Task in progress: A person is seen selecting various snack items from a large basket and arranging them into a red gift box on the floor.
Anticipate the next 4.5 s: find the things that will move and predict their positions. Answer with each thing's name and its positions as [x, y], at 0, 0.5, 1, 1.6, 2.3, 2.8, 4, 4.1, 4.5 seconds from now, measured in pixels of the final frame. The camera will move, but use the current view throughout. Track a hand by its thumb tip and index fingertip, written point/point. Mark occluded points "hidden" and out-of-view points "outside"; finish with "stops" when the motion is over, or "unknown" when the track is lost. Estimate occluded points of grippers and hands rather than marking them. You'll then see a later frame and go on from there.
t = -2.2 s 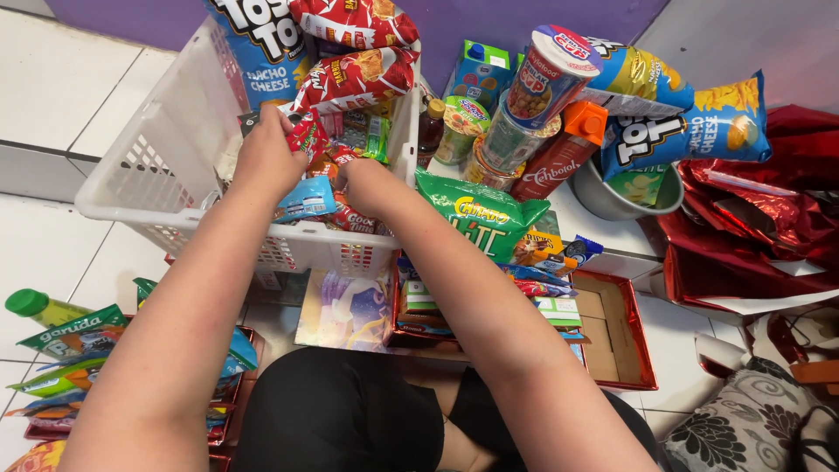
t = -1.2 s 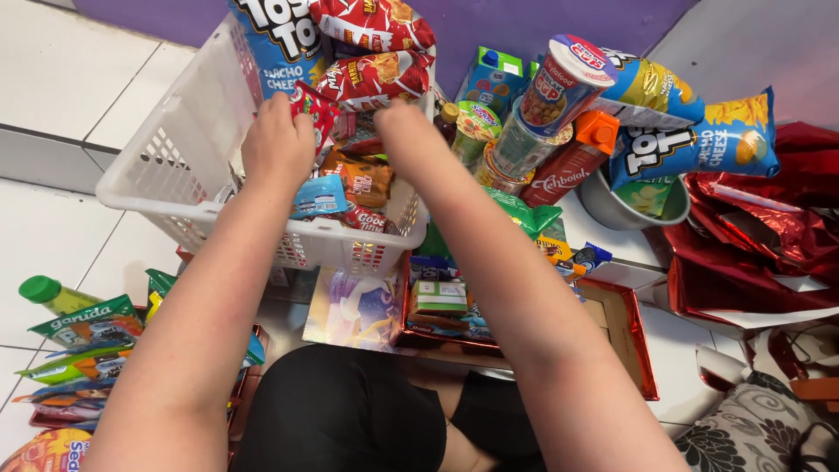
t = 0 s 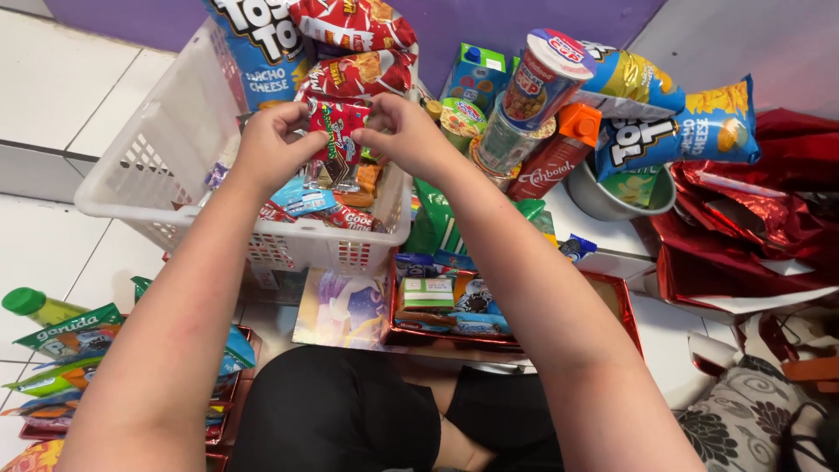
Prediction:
red Superstar wafer packets: [336, 142] [484, 303] [487, 408] [480, 430] [502, 435] [608, 323] [509, 291] stops
left hand: [329, 137]/[324, 128] [432, 324]/[422, 287] [445, 400]/[437, 386] [436, 425]/[431, 421] [447, 431]/[448, 410] [469, 337]/[480, 298] [461, 311]/[474, 288] [457, 302]/[471, 280] [464, 296]/[467, 270]
right hand: [357, 136]/[364, 117] [533, 344]/[546, 300] [514, 419]/[507, 392] [505, 440]/[498, 417] [528, 445]/[521, 421] [624, 343]/[629, 320] [533, 308]/[529, 273] [536, 299]/[529, 275] [540, 302]/[536, 276]

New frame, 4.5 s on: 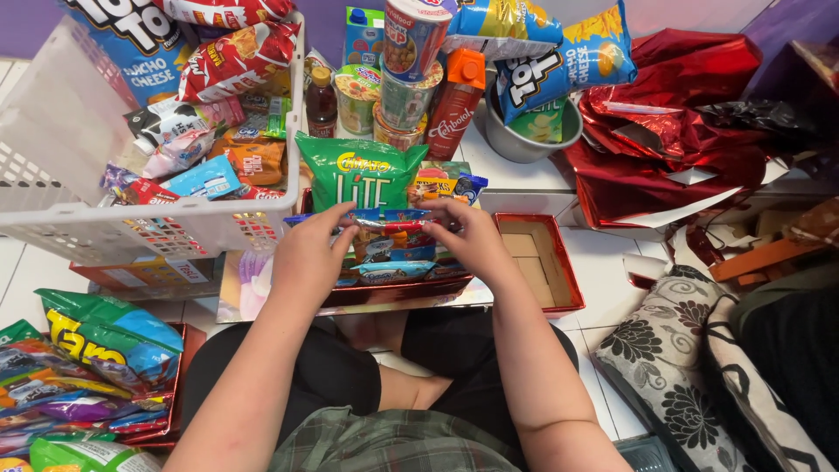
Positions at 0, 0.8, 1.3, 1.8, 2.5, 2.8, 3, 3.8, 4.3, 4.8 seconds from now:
red Superstar wafer packets: [391, 224] [401, 194] [381, 176] [226, 151] hidden hidden hidden hidden hidden hidden
red Good Time cookie packet: [151, 193] [151, 193] [151, 193] [151, 193] [151, 193] [154, 191] [175, 181] hidden hidden hidden
left hand: [352, 233]/[353, 210] [350, 217]/[348, 190] [323, 203]/[324, 182] [153, 171]/[156, 168] [136, 208]/[113, 193] [118, 216]/[106, 209] [138, 182]/[128, 179] [155, 218]/[140, 213] [162, 218]/[149, 211] [201, 121]/[213, 116]
right hand: [427, 228]/[420, 206] [432, 207]/[433, 191] [417, 187]/[420, 174] [251, 152]/[243, 135] [255, 173]/[249, 185] [260, 182]/[246, 182] [256, 184]/[247, 181] [251, 187]/[250, 178] [245, 189]/[244, 184] [248, 208]/[255, 155]

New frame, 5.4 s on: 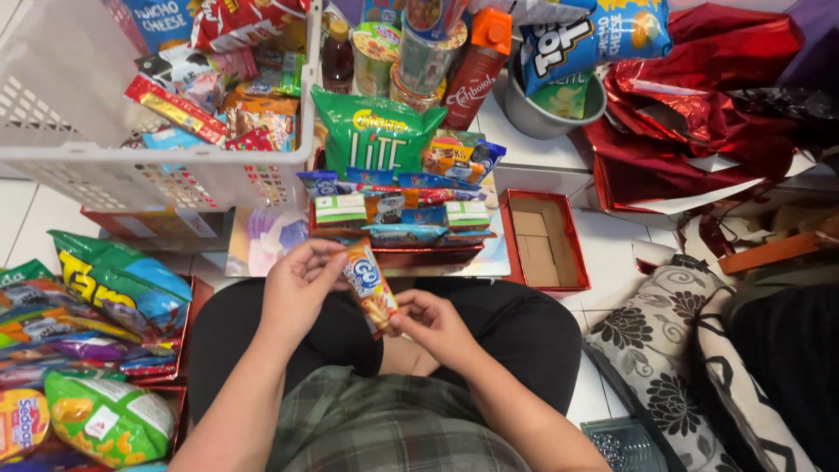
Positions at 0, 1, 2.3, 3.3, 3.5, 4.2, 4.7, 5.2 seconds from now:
orange Go snack packet: [371, 287] [400, 320] [433, 185] [361, 156] [353, 161] [353, 174] [351, 178] [352, 189]
left hand: [344, 259]/[344, 248] [395, 335]/[397, 322] [323, 210]/[311, 182] [346, 221]/[342, 196] [346, 222]/[342, 195] [345, 225]/[342, 194] [325, 166]/[322, 165] [320, 202]/[317, 196]
right hand: [390, 322]/[386, 303] [406, 303]/[406, 299] [449, 195]/[464, 177] [369, 154]/[364, 139] [363, 159]/[361, 150] [363, 180]/[363, 167] [359, 182]/[357, 169] [400, 189]/[396, 175]

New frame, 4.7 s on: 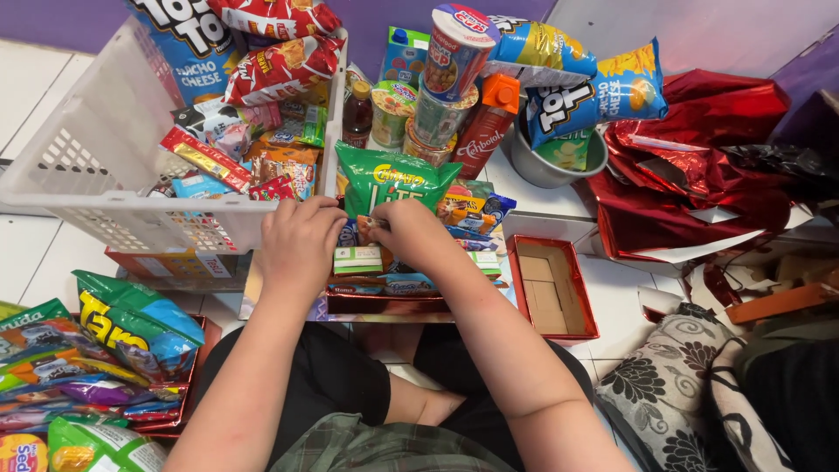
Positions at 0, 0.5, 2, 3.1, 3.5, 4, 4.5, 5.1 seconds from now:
left hand: [347, 221]/[343, 219] [340, 255]/[338, 249] [311, 289]/[302, 263] [213, 172]/[231, 160] [204, 210]/[200, 191] [210, 216]/[198, 204] [240, 185]/[239, 176] [279, 129]/[279, 130]
right hand: [376, 236]/[375, 223] [416, 245]/[413, 232] [504, 301]/[498, 267] [256, 191]/[278, 210] [263, 186]/[280, 207] [306, 154]/[282, 134] [276, 209]/[275, 207] [285, 169]/[289, 154]

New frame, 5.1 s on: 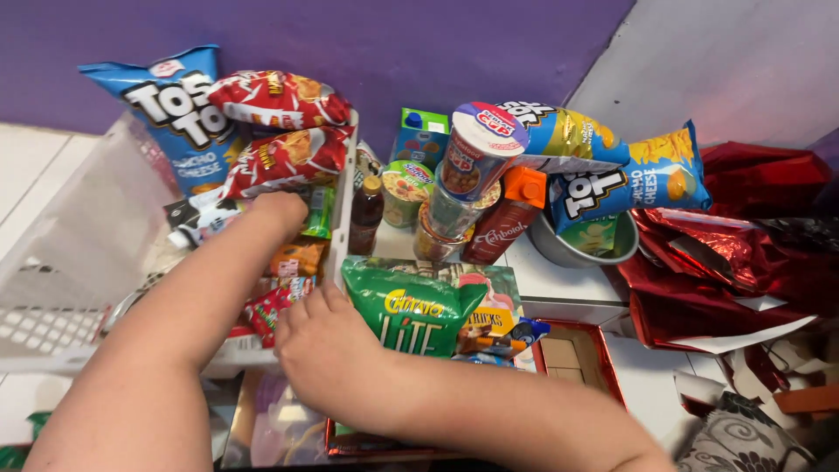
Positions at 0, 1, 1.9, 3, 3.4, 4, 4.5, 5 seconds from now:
orange Go snack packet: hidden hidden hidden outside outside outside outside [547, 454]
left hand: [290, 223]/[290, 221] [282, 220]/[288, 213] [299, 213]/[297, 215] outside outside outside outside outside/[494, 456]
right hand: [289, 345]/[296, 318] [357, 219]/[360, 217] [341, 230]/[330, 225] outside outside outside outside outside/[620, 450]

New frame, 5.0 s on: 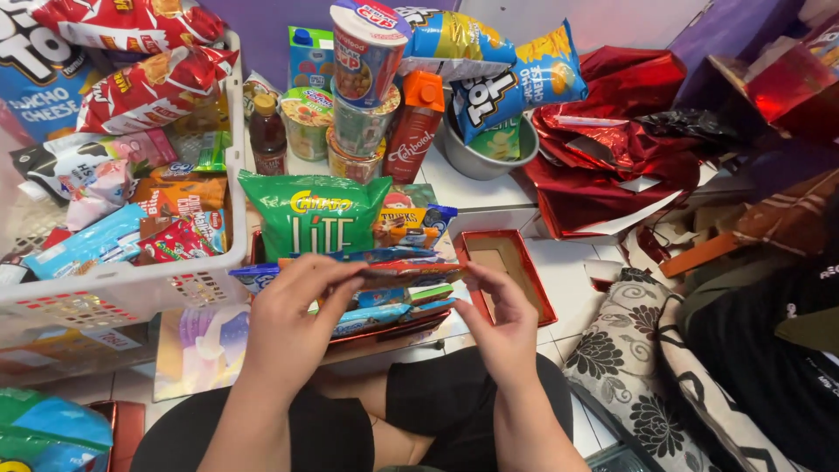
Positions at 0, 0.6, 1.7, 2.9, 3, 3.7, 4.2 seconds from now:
orange Go snack packet: [409, 271] [441, 263] [476, 276] [455, 272] [456, 271] [443, 268] [438, 273]
left hand: [357, 288]/[360, 268] [314, 290]/[313, 264] [305, 312]/[318, 302] [333, 292]/[341, 269] [332, 294]/[339, 272] [334, 307]/[343, 297] [359, 309]/[361, 306]
right hand: [455, 309]/[468, 266] [459, 288]/[464, 266] [485, 287]/[486, 265] [475, 287]/[474, 264] [478, 284]/[478, 262] [455, 279]/[458, 254] [453, 281]/[456, 259]

